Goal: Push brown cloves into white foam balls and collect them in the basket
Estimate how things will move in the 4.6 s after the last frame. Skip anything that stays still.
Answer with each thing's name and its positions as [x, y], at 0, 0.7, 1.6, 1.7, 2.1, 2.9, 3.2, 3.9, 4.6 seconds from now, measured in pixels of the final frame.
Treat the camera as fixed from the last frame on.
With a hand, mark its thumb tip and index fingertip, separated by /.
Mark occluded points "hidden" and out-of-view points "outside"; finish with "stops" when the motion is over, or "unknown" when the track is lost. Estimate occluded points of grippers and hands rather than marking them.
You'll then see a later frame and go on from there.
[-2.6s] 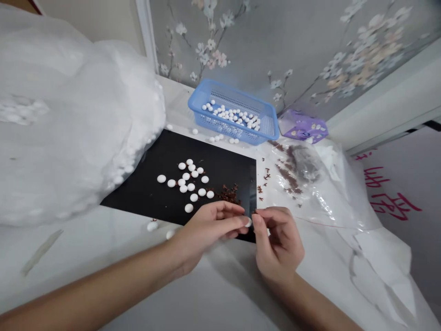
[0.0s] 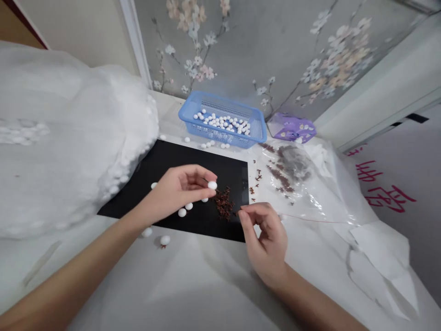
white foam ball: [212, 185] [238, 213] [234, 211] [233, 211] [194, 179] [197, 180] hidden hidden hidden
white foam ball: hidden hidden hidden hidden hidden [182, 146] [209, 173] [227, 203] [228, 211]
left hand: [218, 192]/[216, 184] [242, 214]/[242, 210] [239, 213]/[237, 213] [238, 213]/[237, 213] [199, 183]/[198, 179] [183, 150]/[184, 149] [211, 175]/[211, 174] [228, 209]/[230, 201] [227, 218]/[231, 211]
right hand: [244, 215]/[242, 214] [250, 214]/[246, 212] [237, 220]/[239, 218] [237, 220]/[238, 219] [234, 220]/[238, 206] [229, 215]/[222, 211] [229, 218]/[219, 209] [238, 213]/[236, 214] [234, 216]/[242, 216]

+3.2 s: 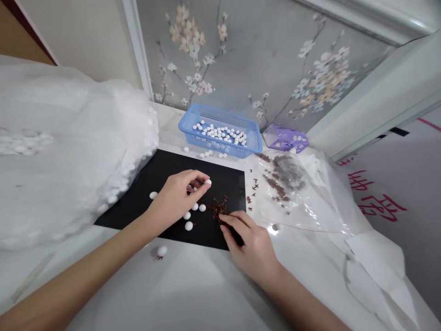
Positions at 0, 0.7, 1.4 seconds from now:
white foam ball: [208, 183] [226, 212] [226, 221]
left hand: [210, 185]/[210, 184] [227, 219]/[229, 211] [226, 228]/[229, 221]
right hand: [228, 227]/[218, 219] [237, 223]/[234, 224] [233, 225]/[240, 226]

